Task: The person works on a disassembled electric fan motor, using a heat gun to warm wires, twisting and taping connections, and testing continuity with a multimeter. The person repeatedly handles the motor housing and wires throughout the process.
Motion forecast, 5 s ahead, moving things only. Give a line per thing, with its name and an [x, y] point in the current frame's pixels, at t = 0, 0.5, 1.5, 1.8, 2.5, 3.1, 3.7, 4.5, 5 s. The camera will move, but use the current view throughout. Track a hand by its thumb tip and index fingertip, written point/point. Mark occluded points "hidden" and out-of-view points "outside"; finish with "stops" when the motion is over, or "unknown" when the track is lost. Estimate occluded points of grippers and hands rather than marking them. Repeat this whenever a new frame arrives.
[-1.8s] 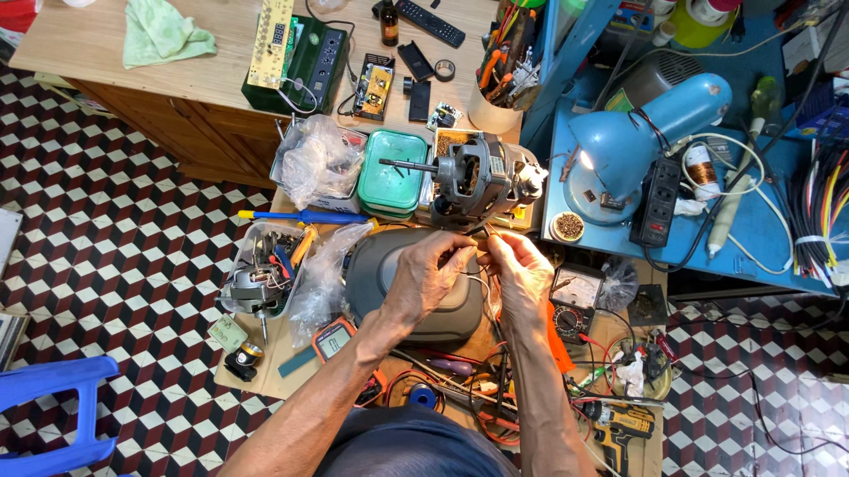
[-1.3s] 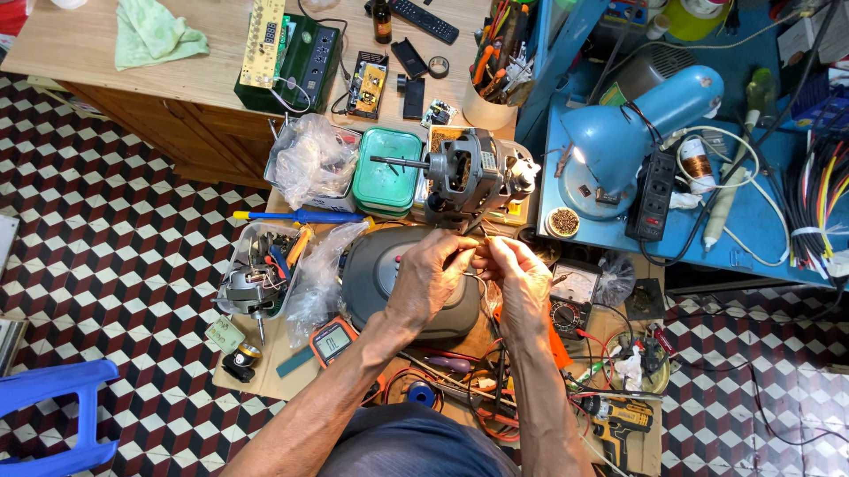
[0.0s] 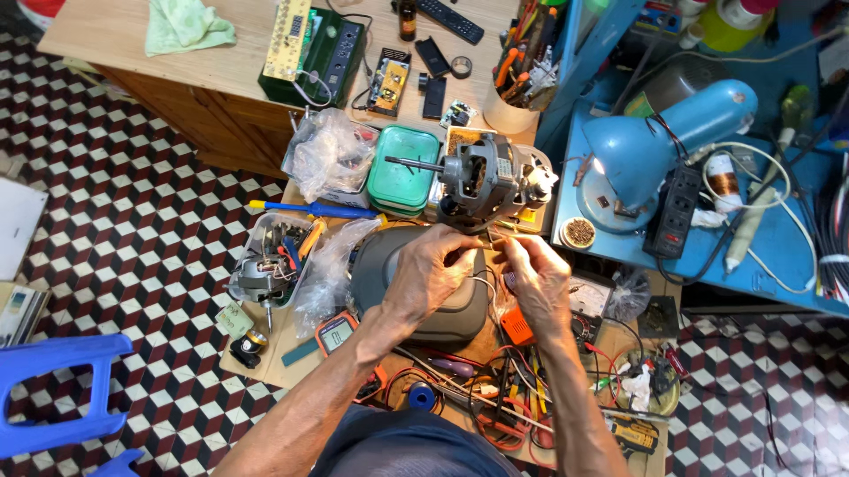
fan motor lead wires: [488, 238] [488, 239] [478, 233] [481, 224] [478, 224] [477, 228] [475, 233] [475, 236] [477, 242]
right hand: [509, 244]/[502, 241] [507, 237]/[497, 234] [491, 229]/[489, 222] [500, 216]/[502, 204] [493, 222]/[493, 207] [489, 223]/[497, 214] [486, 227]/[492, 218] [485, 229]/[487, 220] [488, 251]/[482, 239]

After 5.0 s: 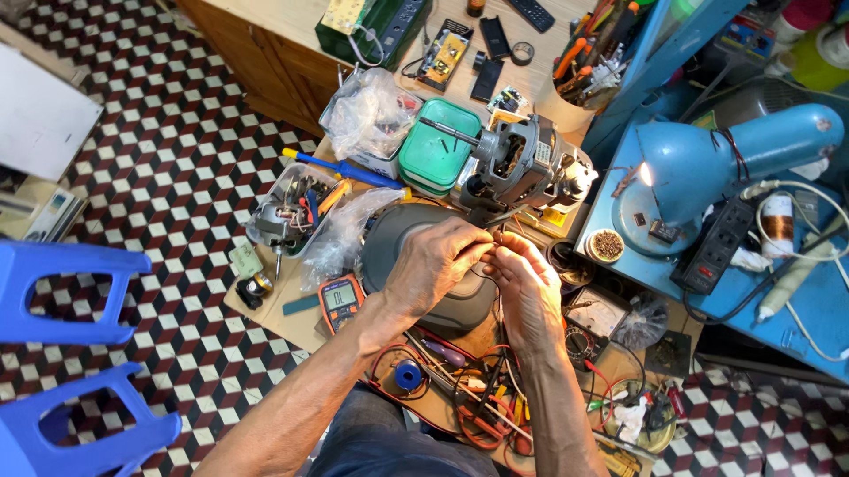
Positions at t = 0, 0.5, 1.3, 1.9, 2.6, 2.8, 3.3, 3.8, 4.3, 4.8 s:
fan motor lead wires: [495, 237] [502, 252] [501, 250] [505, 253] [511, 242] [509, 243] [509, 243] [509, 243] [508, 248] [515, 244]
left hand: [484, 249]/[485, 237] [481, 264]/[488, 251] [475, 262]/[489, 246] [484, 252]/[484, 238] [490, 254]/[494, 240] [493, 249]/[497, 235] [488, 251]/[498, 233] [483, 253]/[497, 236] [497, 253]/[486, 228] [507, 242]/[511, 251]
right hand: [505, 250]/[501, 236] [515, 267]/[506, 261] [498, 266]/[506, 260] [531, 271]/[528, 266] [521, 257]/[517, 253] [515, 260]/[510, 255] [516, 261]/[511, 256] [518, 258]/[512, 253] stops

